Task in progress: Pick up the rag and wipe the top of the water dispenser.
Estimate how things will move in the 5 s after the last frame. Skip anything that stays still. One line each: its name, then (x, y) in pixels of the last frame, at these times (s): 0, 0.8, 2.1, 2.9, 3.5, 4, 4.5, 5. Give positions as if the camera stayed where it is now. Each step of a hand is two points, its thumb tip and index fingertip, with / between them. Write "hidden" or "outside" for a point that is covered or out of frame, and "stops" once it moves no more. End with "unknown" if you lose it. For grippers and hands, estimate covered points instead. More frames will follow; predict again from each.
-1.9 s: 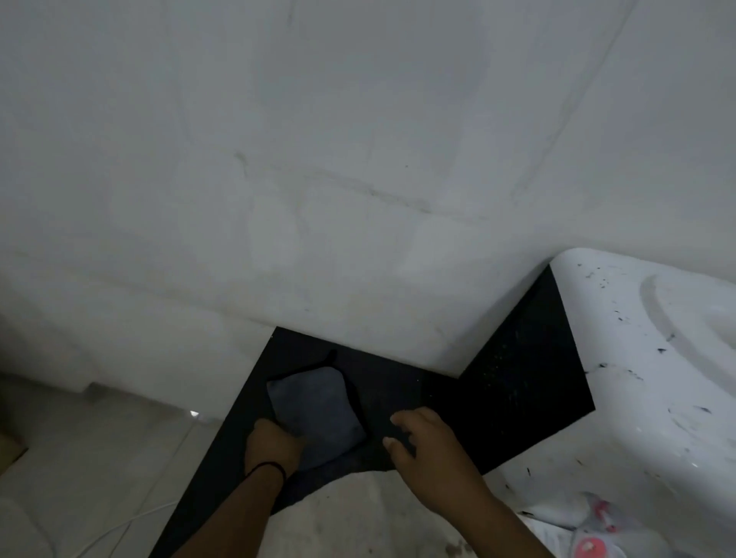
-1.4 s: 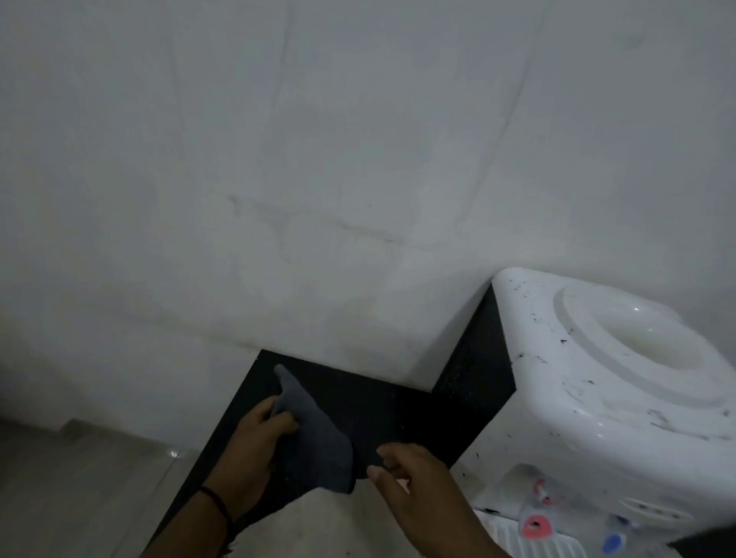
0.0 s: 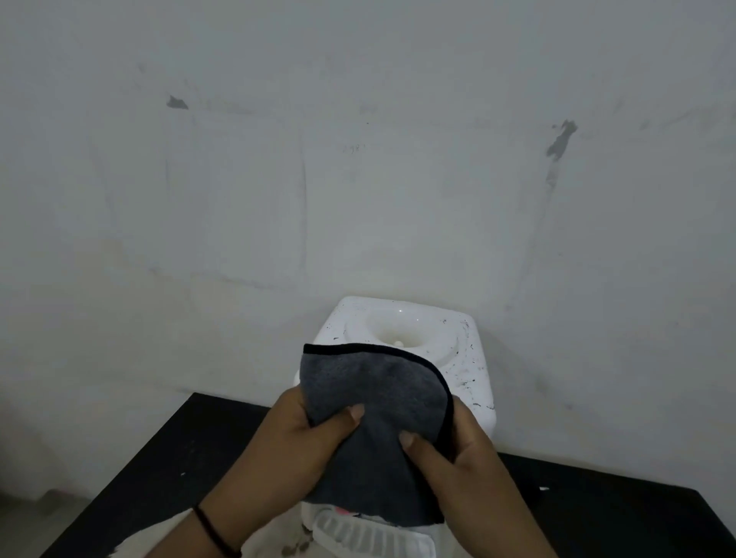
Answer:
grey and purple rag with black trim: (375, 428) (414, 453) (417, 407) (401, 419) (397, 404) (406, 389) (415, 372) (414, 363)
left hand: (361, 404)/(375, 391) (410, 428)/(406, 391) (356, 392)/(357, 345) (367, 391)/(352, 318) (365, 392)/(350, 323) stops
right hand: (397, 434)/(401, 406) (413, 431)/(417, 391) (407, 474)/(405, 418) (393, 494)/(394, 439) (391, 478)/(391, 427) (412, 425)/(407, 382) (417, 404)/(414, 381) (417, 392)/(417, 366)

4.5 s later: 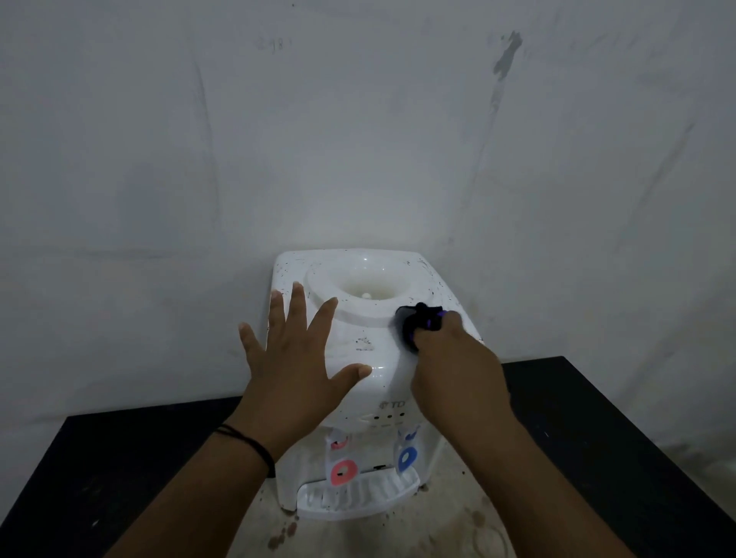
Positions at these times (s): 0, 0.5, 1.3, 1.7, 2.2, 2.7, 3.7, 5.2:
grey and purple rag with black trim: (417, 323) (413, 313) (381, 284) (387, 283) (397, 324) (429, 329) (441, 343) (439, 310)
left hand: (368, 359)/(328, 286) (368, 358)/(327, 287) (368, 359)/(326, 287) (368, 359)/(326, 287) (367, 359)/(326, 291) (368, 359)/(321, 288) (444, 374)/(389, 280) (434, 380)/(389, 304)
right hand: (430, 356)/(413, 332) (426, 344)/(412, 316) (403, 306)/(386, 294) (405, 309)/(376, 285) (412, 362)/(395, 331) (442, 369)/(421, 318) (465, 380)/(432, 330) (462, 331)/(430, 302)

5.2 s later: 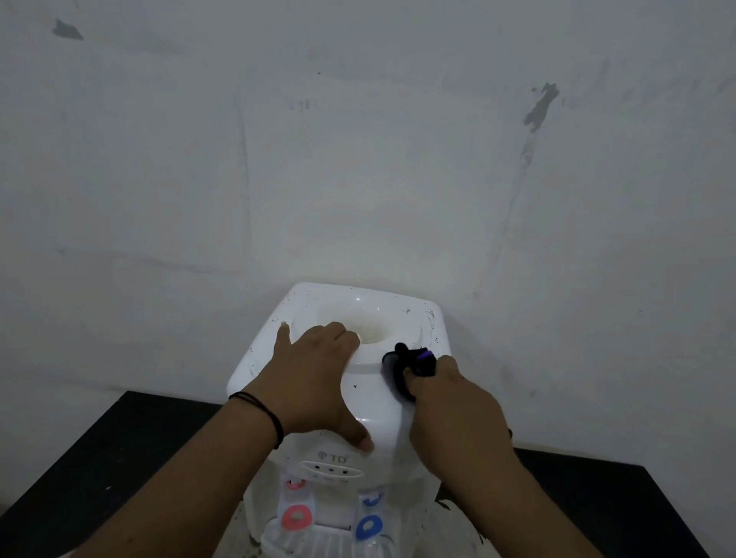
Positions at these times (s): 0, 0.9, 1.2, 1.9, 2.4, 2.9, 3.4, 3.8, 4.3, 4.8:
grey and purple rag with black trim: (406, 367) (368, 388) (371, 377) (380, 328) (415, 337) (425, 353) (400, 369) (383, 378) (384, 375) (385, 372)
left hand: (374, 444)/(359, 350) (374, 440)/(361, 310) (376, 446)/(358, 305) (377, 442)/(358, 302) (377, 443)/(364, 349) (377, 445)/(362, 353) (377, 446)/(362, 352) (377, 448)/(360, 356) (362, 443)/(361, 318) (303, 417)/(288, 316)
right hand: (424, 397)/(401, 357) (391, 425)/(365, 383) (392, 414)/(369, 369) (392, 340)/(372, 325) (432, 370)/(403, 328) (447, 382)/(416, 342) (427, 395)/(401, 361) (408, 410)/(385, 371) (407, 407)/(387, 373) (397, 409)/(380, 371)

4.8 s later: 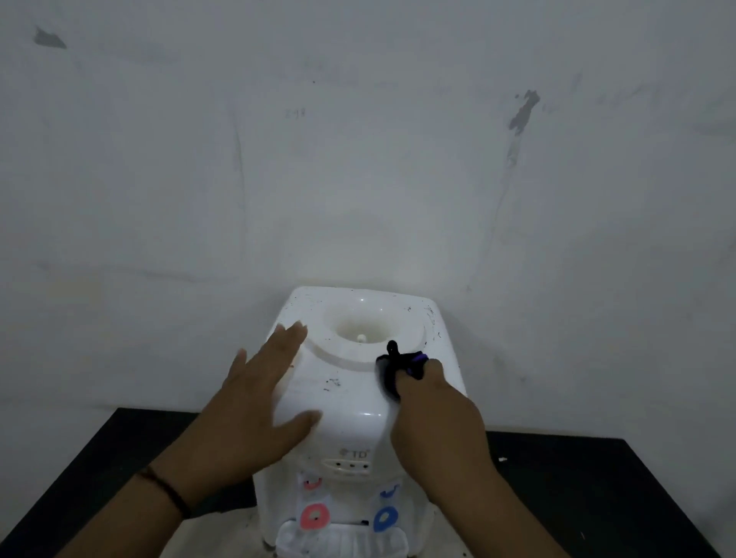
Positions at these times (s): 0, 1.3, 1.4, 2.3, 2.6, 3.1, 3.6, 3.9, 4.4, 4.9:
grey and purple rag with black trim: (398, 367) (245, 394) (241, 395) (341, 367) (331, 364) (299, 344) (339, 371) (301, 345) (360, 334) (330, 342)
left hand: (327, 416)/(306, 320) (263, 401)/(267, 376) (255, 404)/(263, 370) (328, 395)/(330, 394) (319, 390)/(320, 393) (295, 363)/(294, 371) (337, 384)/(338, 385) (296, 359)/(295, 362) (353, 341)/(362, 342) (318, 365)/(330, 364)
right hand: (414, 401)/(393, 367) (264, 404)/(267, 380) (269, 389)/(265, 378) (383, 302)/(376, 286) (377, 308)/(372, 293) (391, 291)/(373, 302) (405, 289)/(380, 299) (418, 289)/(397, 287) (421, 290)/(410, 275) (408, 291)/(394, 284)

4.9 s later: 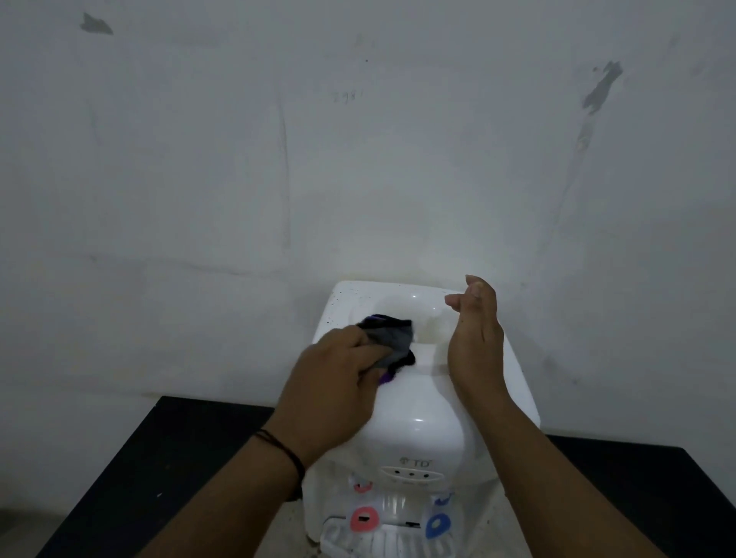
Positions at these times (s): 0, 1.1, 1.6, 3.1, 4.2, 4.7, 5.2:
grey and purple rag with black trim: (388, 343) (336, 334) (353, 337) (338, 304) (334, 348) (433, 367) (520, 331)
left hand: (377, 368)/(387, 367) (323, 347)/(340, 344) (344, 347)/(360, 350) (334, 313)/(342, 321) (332, 363)/(348, 363) (428, 339)/(443, 323) (374, 281)/(395, 272)
right hand: (473, 290)/(457, 282) (400, 287)/(410, 273) (427, 286)/(421, 280) (409, 288)/(402, 307) (422, 288)/(407, 303) (472, 367)/(457, 343) (533, 341)/(524, 297)

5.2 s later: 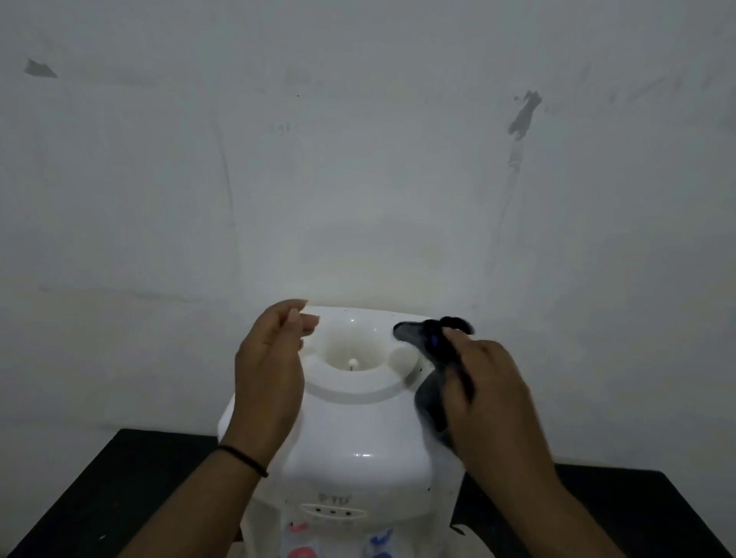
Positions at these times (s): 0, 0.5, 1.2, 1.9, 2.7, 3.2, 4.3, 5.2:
grey and purple rag with black trim: (437, 357) (376, 361) (409, 372) (396, 386) (422, 349) (405, 329) (426, 358) (410, 317)
left hand: (287, 310)/(310, 300) (329, 309)/(342, 291) (368, 327)/(370, 339) (366, 320)/(369, 329) (373, 324)/(373, 356) (371, 326)/(363, 356) (367, 330)/(361, 361) (380, 350)/(365, 349)
right hand: (449, 368)/(441, 322) (396, 414)/(370, 385) (438, 402)/(423, 379) (425, 432)/(400, 405) (451, 387)/(422, 359) (428, 348)/(392, 317) (450, 365)/(421, 341) (414, 329)/(407, 322)

